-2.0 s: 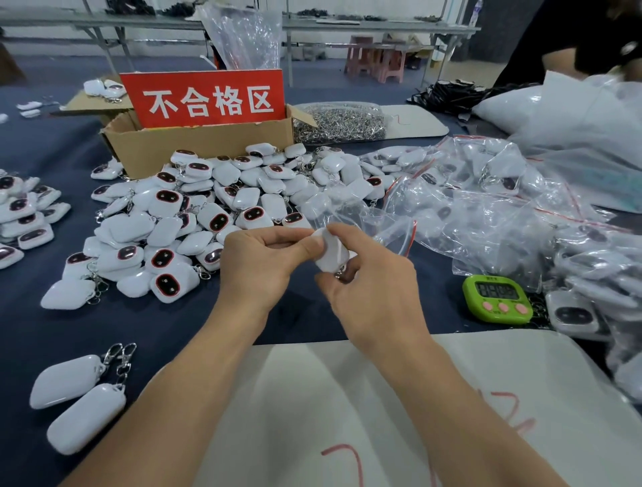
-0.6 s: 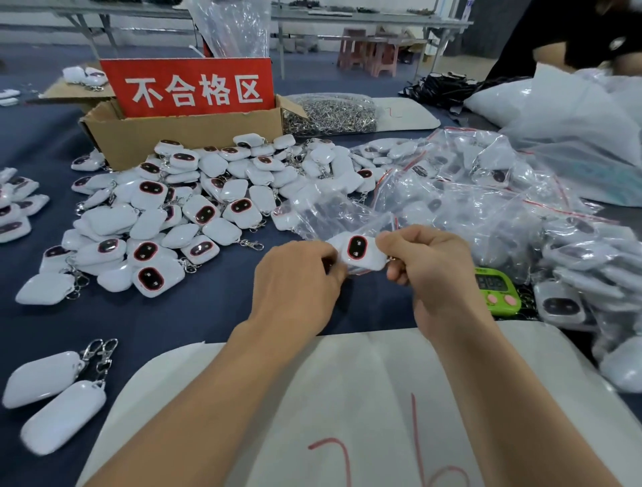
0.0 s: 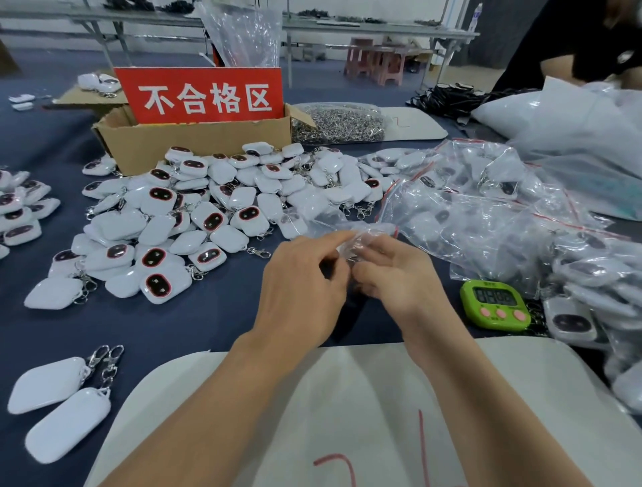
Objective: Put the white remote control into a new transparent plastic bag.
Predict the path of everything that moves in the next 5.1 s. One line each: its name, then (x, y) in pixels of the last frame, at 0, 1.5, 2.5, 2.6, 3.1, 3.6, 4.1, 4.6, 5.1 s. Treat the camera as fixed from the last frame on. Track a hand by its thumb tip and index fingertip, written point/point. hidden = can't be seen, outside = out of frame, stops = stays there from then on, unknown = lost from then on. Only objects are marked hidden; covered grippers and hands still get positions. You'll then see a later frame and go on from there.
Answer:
small transparent zip bag: (336, 226) (354, 228) stops
white keychain remote control: (230, 238) (319, 247) (336, 261) (332, 265) (330, 266) (326, 260) (337, 257) (332, 241) (330, 246)
left hand: (340, 257)/(356, 228) (300, 227)/(298, 260) (324, 241)/(322, 247) (319, 247)/(328, 236) (325, 255)/(333, 238) (328, 247)/(322, 241) (336, 253)/(334, 233) (336, 251)/(330, 224) (322, 241)/(323, 237)
right hand: (354, 275)/(342, 248) (328, 258)/(314, 264) (339, 269)/(319, 264) (334, 277)/(316, 274) (330, 286)/(317, 263) (332, 277)/(323, 263) (327, 273)/(331, 259) (329, 247)/(325, 235) (338, 251)/(326, 236)

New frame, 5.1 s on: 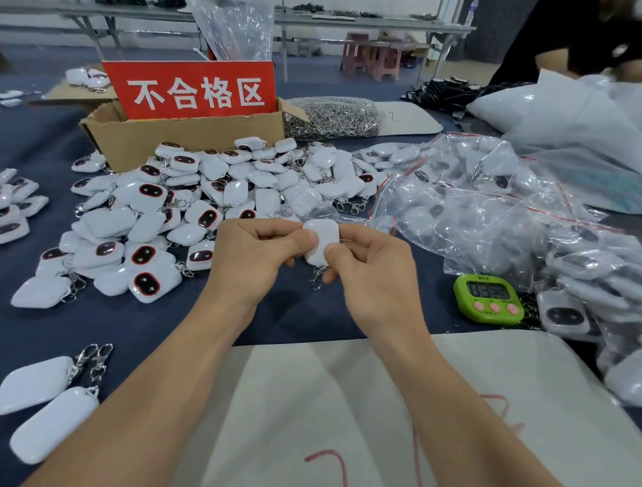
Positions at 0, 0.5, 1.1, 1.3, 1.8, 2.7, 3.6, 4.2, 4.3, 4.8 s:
small transparent zip bag: (343, 217) (343, 240) (331, 235) (320, 239) (327, 259) (346, 246) (384, 248) stops
white keychain remote control: hidden (357, 252) (356, 244) (367, 247) (400, 254) stops
white keychain remote control: (321, 242) (405, 218) (337, 258) (333, 260) (320, 267) (360, 260) hidden hidden hidden hidden
white keychain remote control: (243, 214) (243, 214) (243, 214) (243, 214) (243, 214) (254, 237) (323, 268) (316, 266) stops
left hand: (313, 236)/(314, 233) (332, 249)/(324, 262) (343, 268)/(333, 283) (353, 276)/(342, 287) (227, 228)/(247, 202) (257, 249)/(264, 219) (311, 277)/(321, 240) (314, 267)/(327, 240) (315, 266)/(321, 238) (313, 258)/(321, 241)
right hand: (330, 247)/(318, 231) (415, 213)/(406, 218) (351, 272)/(344, 265) (362, 268)/(354, 267) (412, 215)/(417, 205) (374, 252)/(347, 246) (323, 270)/(315, 275) (325, 287)/(309, 274) (323, 286)/(306, 274) (326, 282)/(313, 282)

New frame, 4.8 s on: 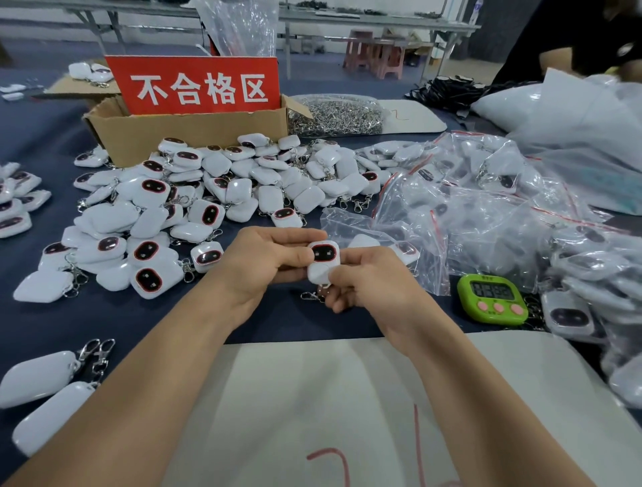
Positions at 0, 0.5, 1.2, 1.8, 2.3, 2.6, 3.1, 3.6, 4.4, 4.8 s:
small transparent zip bag: (389, 246) (389, 246) (389, 246) (389, 246) (389, 246) (377, 251) (349, 256) (335, 248) (373, 243) (373, 243)
white keychain remote control: hidden hidden hidden hidden (369, 265) (360, 266) (331, 257) (334, 257) hidden hidden
white keychain remote control: (323, 261) (324, 260) (332, 240) (320, 246) (499, 233) (399, 260) (357, 273) hidden hidden hidden
white keychain remote control: (208, 256) (208, 256) (208, 256) (208, 256) (208, 256) (208, 256) (235, 253) (261, 250) (296, 237) (313, 259)
left hand: (316, 256)/(324, 239) (325, 261)/(326, 234) (340, 235)/(335, 222) (308, 218)/(307, 248) (315, 249)/(321, 223) (323, 260)/(327, 223) (253, 247)/(275, 215) (250, 243)/(280, 211) (300, 249)/(294, 211) (306, 259)/(310, 229)
right hand: (329, 280)/(316, 280) (315, 272)/(316, 275) (339, 242)/(334, 231) (327, 253)/(311, 249) (491, 217)/(482, 213) (421, 248)/(416, 262) (381, 269)/(384, 283) (364, 238)/(355, 243) (327, 266)/(318, 242) (328, 264)/(316, 246)

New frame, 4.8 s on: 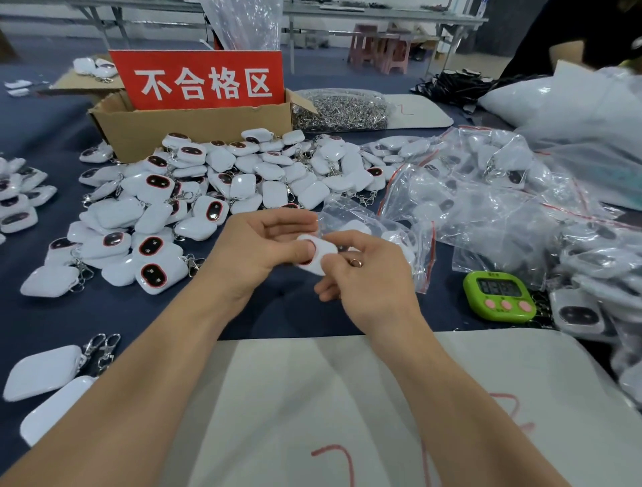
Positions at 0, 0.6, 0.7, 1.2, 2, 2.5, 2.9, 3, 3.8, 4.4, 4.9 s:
small transparent zip bag: (379, 239) (379, 239) (379, 239) (379, 239) (379, 239) (379, 239) (379, 239) (379, 239) (379, 239) (379, 239) (351, 244)
white keychain remote control: hidden hidden hidden hidden hidden hidden hidden hidden hidden (348, 246) (335, 244)
white keychain remote control: (317, 254) (318, 255) (319, 258) (323, 260) (320, 261) (318, 243) (321, 246) (319, 245) (336, 238) (468, 239) (364, 264)
left hand: (310, 255)/(314, 225) (308, 240)/(321, 230) (311, 248)/(322, 232) (315, 251)/(326, 236) (331, 255)/(330, 239) (325, 241)/(329, 212) (318, 240)/(324, 228) (317, 237)/(323, 227) (321, 230)/(331, 227) (306, 252)/(293, 202) (311, 249)/(298, 206)
right hand: (332, 259)/(320, 242) (323, 255)/(311, 259) (324, 254)/(313, 260) (326, 256)/(310, 258) (315, 275)/(310, 266) (308, 263)/(310, 226) (334, 243)/(315, 258) (331, 241)/(313, 254) (354, 227)/(332, 243) (453, 231)/(457, 230) (370, 271)/(363, 264)

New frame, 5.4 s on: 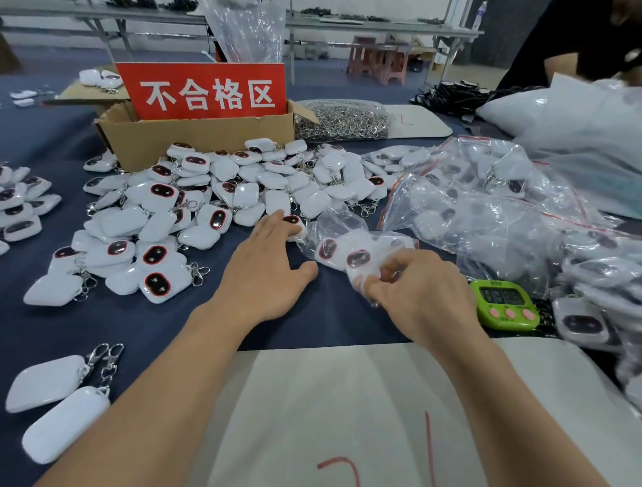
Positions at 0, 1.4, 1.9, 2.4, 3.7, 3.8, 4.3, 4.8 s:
small transparent zip bag: (359, 251) (373, 240) stops
white keychain remote control: (294, 227) (327, 249) (330, 269) (336, 271) (336, 256) (335, 257) (352, 250) (343, 249)
left hand: (312, 260)/(302, 223) (322, 269)/(335, 229) (319, 258)/(339, 241) (331, 267)/(340, 244) (333, 268)/(332, 250) (334, 267)/(331, 249) (350, 259)/(349, 221) (331, 224)/(335, 247)
right hand: (360, 274)/(383, 287) (331, 261)/(324, 263) (332, 269)/(317, 274) (335, 272)/(320, 274) (337, 249)/(342, 245) (341, 254)/(343, 248) (367, 238)/(360, 232) (356, 245)/(352, 271)

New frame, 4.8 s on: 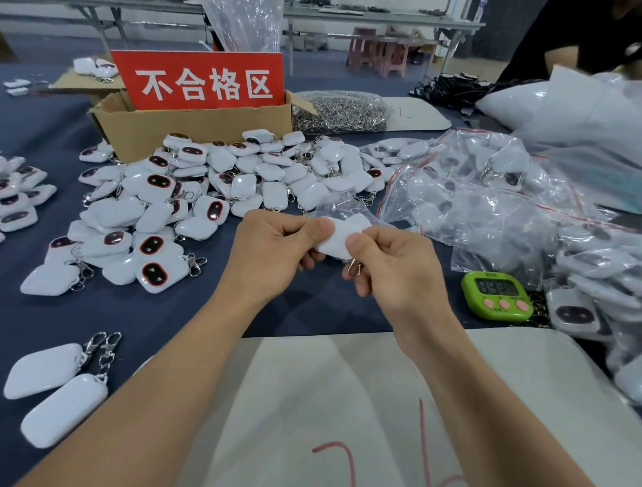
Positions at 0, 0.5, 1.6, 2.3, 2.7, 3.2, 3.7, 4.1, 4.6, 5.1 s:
small transparent zip bag: (351, 226) (369, 247) (357, 235) (341, 248) (358, 236) stops
white keychain remote control: (339, 237) (431, 258) (385, 252) hidden hidden hidden hidden hidden hidden hidden
white keychain remote control: (212, 209) (212, 209) (212, 209) (212, 209) (237, 225) (257, 226) (304, 230) (330, 225) (323, 246) (316, 243)
left hand: (328, 215)/(332, 238) (321, 220)/(323, 245) (364, 276)/(355, 283) (211, 225)/(191, 193) (229, 234)/(235, 216) (254, 229)/(245, 221) (305, 247)/(313, 232) (327, 242)/(340, 238) (322, 250)/(326, 266) (328, 242)/(308, 266)
right hand: (353, 236)/(348, 262) (442, 235)/(462, 268) (370, 264)/(376, 287) (374, 237)/(376, 216) (339, 265)/(341, 216) (316, 286)/(295, 279) (306, 270)/(284, 255) (332, 239)/(319, 233) (335, 245)/(314, 250) (312, 262)/(301, 248)

